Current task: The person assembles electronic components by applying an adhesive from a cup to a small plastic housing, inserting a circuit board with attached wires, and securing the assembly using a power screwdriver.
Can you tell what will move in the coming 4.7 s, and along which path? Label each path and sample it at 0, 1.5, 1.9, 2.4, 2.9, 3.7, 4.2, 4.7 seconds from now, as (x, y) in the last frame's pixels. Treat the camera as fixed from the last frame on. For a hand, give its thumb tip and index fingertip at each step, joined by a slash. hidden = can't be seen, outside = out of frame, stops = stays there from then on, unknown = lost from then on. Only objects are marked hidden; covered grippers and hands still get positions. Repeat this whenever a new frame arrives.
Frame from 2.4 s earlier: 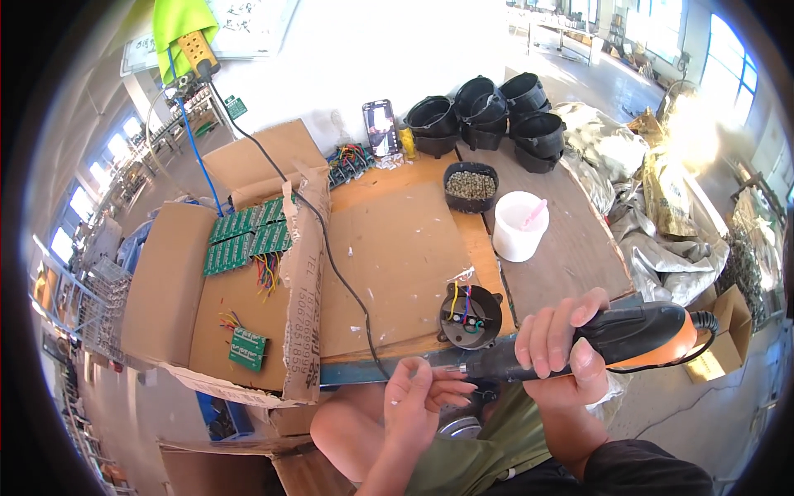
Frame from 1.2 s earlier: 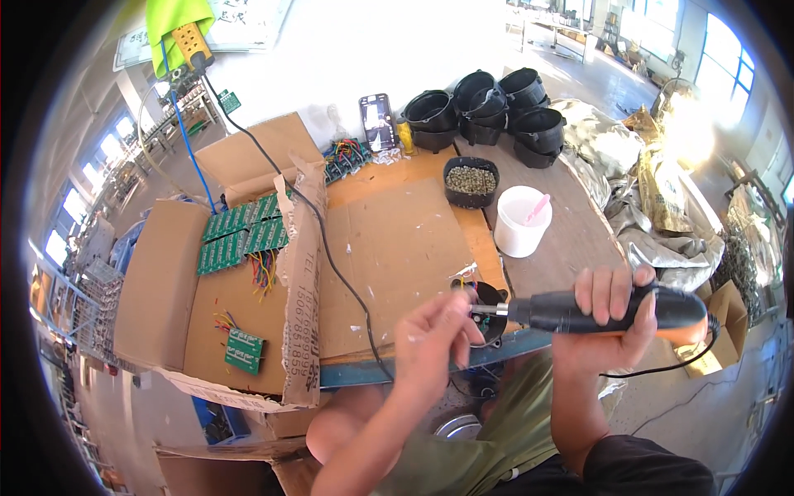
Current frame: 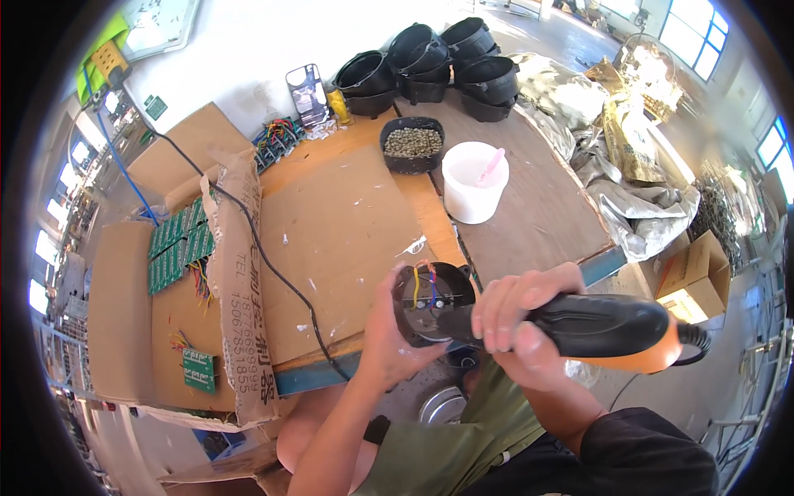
black and orange power screwdriver: (573, 329) (520, 330) (491, 309) (495, 287) (554, 325) (562, 295) (554, 308) (545, 286)
round black housing with wires: (432, 304) (421, 304) (414, 302) (415, 307) (418, 304) (431, 300) stops
left hand: (450, 339)/(403, 264) (450, 336)/(400, 265) (453, 327)/(402, 262) (453, 319)/(408, 262) (456, 321)/(403, 258) stops
right hand: (517, 335)/(533, 291) (441, 318)/(455, 293) (405, 303)/(424, 280) (410, 291)/(427, 266) (444, 323)/(458, 287) (481, 292)/(498, 267) (468, 305)/(483, 285) (463, 313)/(469, 282)

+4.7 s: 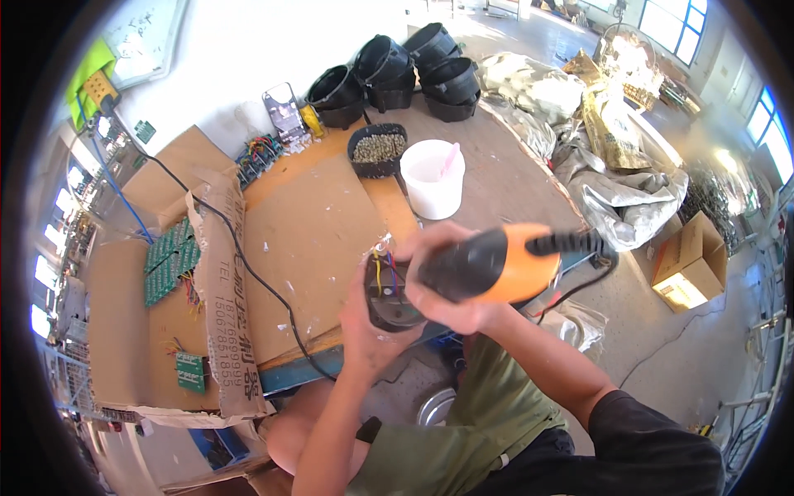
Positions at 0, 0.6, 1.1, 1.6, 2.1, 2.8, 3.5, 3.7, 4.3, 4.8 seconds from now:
black and orange power screwdriver: (484, 264) (542, 226) (510, 216) (512, 229) stops
round black housing with wires: (391, 294) outside hidden hidden hidden hidden hidden hidden hidden hidden
green circuit board with wires: (190, 363) (190, 363) (190, 363) (190, 363) (190, 363) (190, 363) (165, 349) (147, 344) (171, 345) (162, 332)
green circuit board with wires: (191, 381) (191, 381) (191, 381) (191, 381) (191, 381) (191, 381) (174, 366) (154, 370) (165, 368) (154, 352)
left hand: (424, 317)/(366, 259) outside outside outside outside (159, 411)/(137, 395) (145, 363)/(133, 358) (145, 362)/(149, 350) (166, 352)/(171, 352) (158, 339)/(167, 339)
right hand: (409, 298)/(408, 266) (557, 197)/(535, 212) (523, 202)/(506, 221) (491, 246)/(482, 253) (488, 266)/(483, 264) (205, 355)/(203, 344) (174, 364)/(171, 337) (150, 366)/(156, 349) (183, 354)/(181, 333) (179, 343)/(184, 326)

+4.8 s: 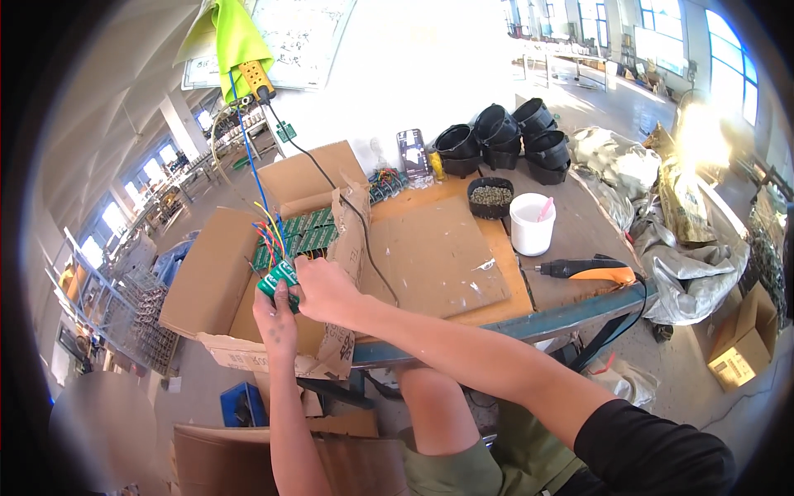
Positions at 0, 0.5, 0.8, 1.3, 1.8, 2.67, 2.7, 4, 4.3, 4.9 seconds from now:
green circuit board with wires: (288, 275) (285, 274) (292, 273) (305, 258) (372, 291) (463, 261) (462, 262) (431, 215) (410, 259) (427, 244)
green circuit board with wires: (272, 288) (270, 284) (277, 281) (273, 291) (301, 316) stops
left hand: (279, 280)/(285, 285) (277, 278)/(278, 280) (285, 279)/(284, 280) (284, 285)/(279, 292) (330, 266)/(335, 267) (441, 246)/(445, 250) (440, 246)/(444, 250) (396, 258)/(413, 247) (378, 254)/(385, 253) (406, 261)/(408, 261)
right hand: (298, 290)/(308, 280) (294, 288)/(303, 277) (299, 288)/(309, 276) (304, 275)/(316, 263) (362, 272)/(363, 291) (469, 261)/(463, 279) (468, 259)/(462, 278) (433, 210)/(422, 233) (412, 262)/(418, 277) (423, 229)/(428, 259)

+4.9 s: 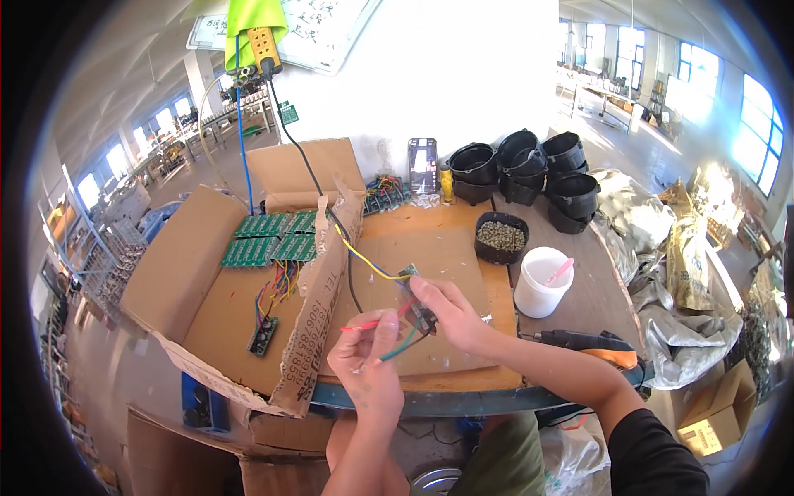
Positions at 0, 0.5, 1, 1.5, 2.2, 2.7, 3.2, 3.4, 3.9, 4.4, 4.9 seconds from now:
green circuit board with wires: (417, 301) (414, 321) (430, 312) (414, 301) (403, 310) (407, 297) (405, 306) (413, 342) (404, 348) (356, 326) (382, 331)
left hand: (387, 317)/(389, 317) (358, 303)/(372, 307) (375, 313)/(378, 306) (388, 319)/(394, 325) (301, 312)/(351, 291) (325, 333)/(365, 286) (302, 316)/(350, 298) (351, 333)/(384, 308) (422, 349)/(426, 349) (377, 331)/(380, 303) (415, 339)/(401, 302)
right hand: (416, 280)/(415, 314) (417, 304)/(411, 332) (428, 279)/(418, 331) (412, 305)/(420, 318) (404, 308)/(406, 336) (408, 294)/(403, 321) (399, 325)/(402, 327) (406, 373)/(404, 337) (414, 360)/(415, 327) (599, 454)/(624, 413) outside

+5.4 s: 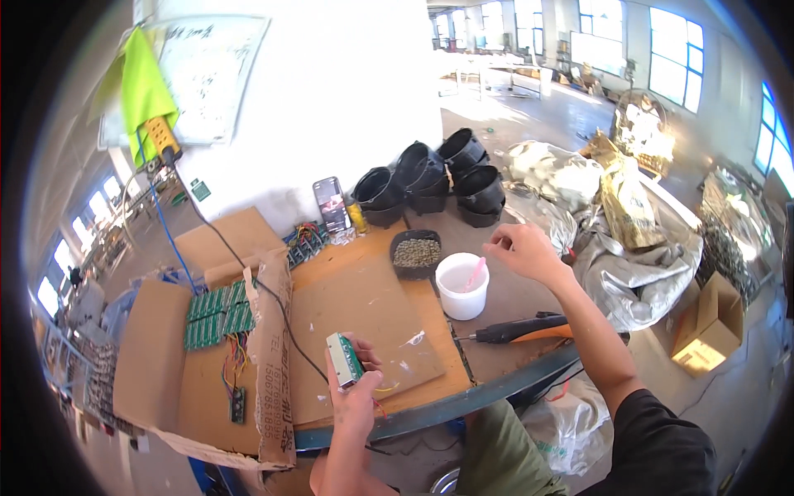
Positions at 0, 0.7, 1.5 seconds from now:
green circuit board with wires: (345, 360) (417, 305) (476, 307)
pink adhesive applicator stick: (476, 272) (449, 273) (496, 274)
left hand: (378, 373)/(351, 338) (458, 307)/(418, 293) (488, 303)/(453, 280)
right hand: (486, 248)/(495, 245) (454, 261)/(459, 261) (501, 263)/(502, 268)

